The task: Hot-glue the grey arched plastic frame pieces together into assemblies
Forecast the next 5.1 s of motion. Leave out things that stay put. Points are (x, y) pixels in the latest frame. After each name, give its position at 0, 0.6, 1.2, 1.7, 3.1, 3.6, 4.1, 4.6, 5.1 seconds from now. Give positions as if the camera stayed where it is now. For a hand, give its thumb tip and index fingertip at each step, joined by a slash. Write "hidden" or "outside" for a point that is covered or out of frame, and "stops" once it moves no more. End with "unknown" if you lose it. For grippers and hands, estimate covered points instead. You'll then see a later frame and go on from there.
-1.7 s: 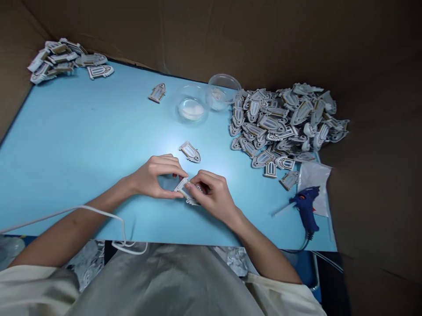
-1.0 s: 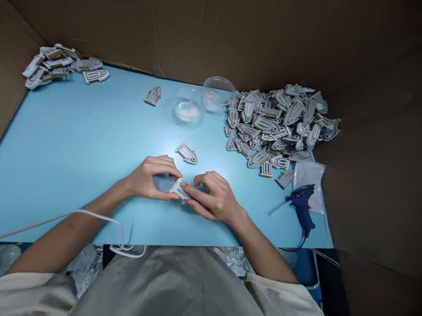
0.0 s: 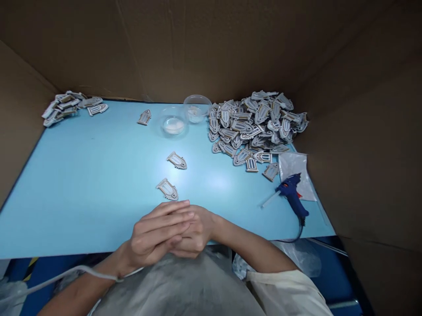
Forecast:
grey arched frame piece: (177, 161) (175, 161) (187, 174) (185, 177) hidden hidden hidden hidden hidden
grey arched frame piece: (98, 109) (98, 109) (98, 109) (98, 109) (98, 109) (98, 109) (124, 133) (154, 161) (178, 175)
grey arched frame piece: hidden hidden hidden hidden hidden hidden hidden (146, 154) (150, 164)
left hand: (177, 239)/(193, 224) (139, 169)/(127, 184) (166, 195)/(169, 182) (162, 188)/(168, 175) (166, 186)/(171, 166) (162, 175)/(166, 159) (108, 119)/(102, 108) (149, 165)/(152, 159) (161, 174)/(171, 168)

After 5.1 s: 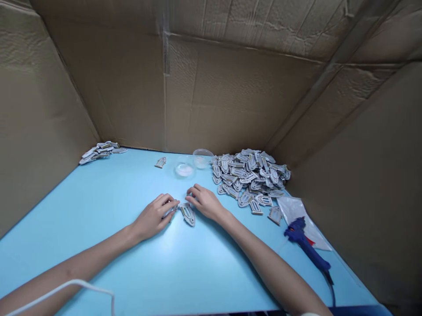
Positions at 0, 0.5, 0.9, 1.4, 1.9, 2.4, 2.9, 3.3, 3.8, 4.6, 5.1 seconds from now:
grey arched frame piece: (187, 214) (190, 204) (186, 207) (186, 207) (186, 207) (186, 207) (187, 207) (188, 209) (187, 207) (189, 206) (191, 208)
grey arched frame piece: (164, 199) (167, 209) (166, 207) (166, 206) (166, 204) (166, 204) (166, 204) (166, 204) (170, 205) (175, 206) (178, 215)
left hand: (173, 210)/(182, 206) (173, 217)/(178, 210) (175, 215)/(178, 206) (173, 213)/(177, 206) (176, 209)/(178, 201) (174, 210)/(176, 214) (176, 221)/(183, 224) (176, 223)/(186, 222) (176, 216)/(179, 220) (177, 212)/(180, 201) (177, 222)/(187, 209)
right hand: (185, 203)/(187, 198) (199, 209)/(179, 200) (192, 189)/(178, 185) (180, 167)/(180, 165) (186, 193)/(192, 194) (198, 200)/(199, 199) (190, 202)/(184, 198) (187, 204)/(183, 202) (189, 203)/(188, 198) (199, 193)/(200, 197) (189, 206)/(189, 201)

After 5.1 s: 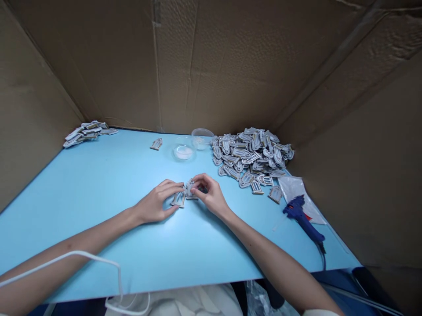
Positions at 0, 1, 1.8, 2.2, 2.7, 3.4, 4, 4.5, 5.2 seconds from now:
grey arched frame piece: (191, 190) hidden (191, 190) (191, 190) (187, 185) (185, 185) (185, 185) (185, 185) (198, 205)
grey arched frame piece: (178, 198) (179, 195) (184, 198) (184, 196) (180, 189) stops
blue hot glue gun: (298, 212) (298, 212) (299, 210) (358, 210) (214, 183) (205, 189) (204, 188) (204, 188) (225, 172)
left hand: (176, 205)/(187, 191) (178, 203)/(185, 180) (179, 201)/(185, 184) (181, 200)/(183, 178) (190, 194)/(190, 170) (189, 192)/(188, 171) (189, 192)/(187, 172) (189, 192)/(187, 170) (191, 205)/(199, 187)
right hand: (189, 189)/(189, 184) (181, 196)/(178, 194) (295, 219)/(300, 218) (337, 205)/(325, 210) (205, 184)/(210, 190) (199, 192)/(206, 200) (198, 191)/(205, 201) (197, 190)/(203, 199) (218, 171)/(214, 181)

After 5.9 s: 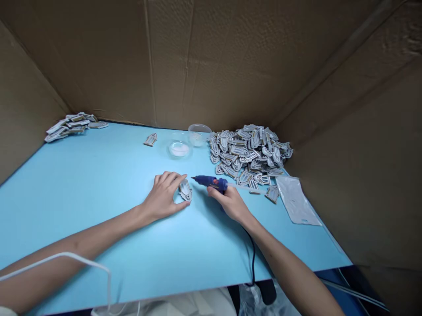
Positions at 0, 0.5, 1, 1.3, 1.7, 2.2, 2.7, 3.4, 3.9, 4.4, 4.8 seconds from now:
grey arched frame piece: (185, 190) (184, 190) (183, 189) (183, 189) (183, 189) (183, 189) (185, 189) (206, 185) stops
blue hot glue gun: (214, 183) (203, 189) (203, 189) (203, 189) (203, 189) (203, 189) (209, 179) (225, 175) (236, 177) (223, 183) (193, 202)
left hand: (187, 200)/(189, 177) (189, 199)/(184, 182) (190, 199)/(184, 182) (190, 200)/(183, 181) (190, 200)/(183, 182) (190, 200)/(183, 181) (190, 198)/(183, 180) (174, 205)/(176, 189) (171, 203)/(174, 189) (175, 205)/(177, 191) (175, 205)/(177, 192)
right hand: (206, 186)/(204, 191) (196, 192)/(194, 197) (196, 192)/(193, 198) (196, 192)/(195, 200) (196, 192)/(196, 201) (196, 193)/(196, 200) (200, 181)/(196, 188) (219, 177)/(216, 181) (241, 169)/(232, 180) (220, 181)/(215, 194) (188, 206)/(197, 211)

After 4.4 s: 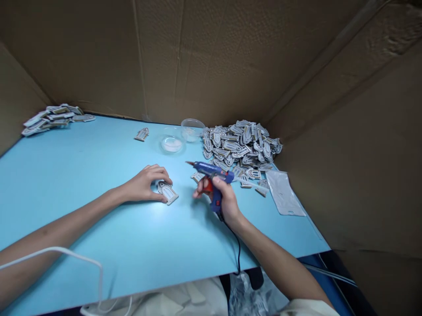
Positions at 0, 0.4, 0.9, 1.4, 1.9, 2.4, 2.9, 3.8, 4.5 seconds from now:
blue hot glue gun: (214, 177) (185, 197) (186, 197) (186, 197) (192, 189) (189, 196) (188, 196) (187, 197) (215, 179)
left hand: (168, 201)/(169, 186) (167, 200)/(170, 188) (168, 200)/(170, 188) (167, 200)/(170, 188) (167, 201)/(170, 188) (167, 201)/(170, 188) (168, 201)/(170, 187) (167, 201)/(171, 187) (173, 202)/(162, 192)
right hand: (212, 176)/(207, 188) (180, 201)/(189, 206) (180, 201)/(192, 207) (180, 200)/(191, 207) (183, 196)/(185, 198) (183, 200)/(195, 205) (181, 201)/(193, 207) (181, 201)/(193, 207) (208, 182)/(205, 185)

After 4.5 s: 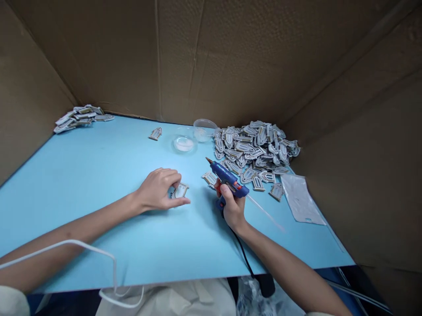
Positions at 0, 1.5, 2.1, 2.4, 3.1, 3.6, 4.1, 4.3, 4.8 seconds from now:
blue hot glue gun: (228, 180) (207, 190) (207, 190) (207, 190) (207, 190) (207, 190) (228, 187) (214, 187) (207, 193)
left hand: (185, 199)/(175, 189) (186, 201)/(184, 184) stops
right hand: (220, 182)/(217, 186) (200, 194)/(199, 201) (200, 195)/(197, 199) (200, 194)/(197, 198) (199, 194)/(196, 198) (200, 194)/(198, 199) (217, 190)/(213, 189) (207, 192)/(210, 198) (200, 196)/(210, 205)

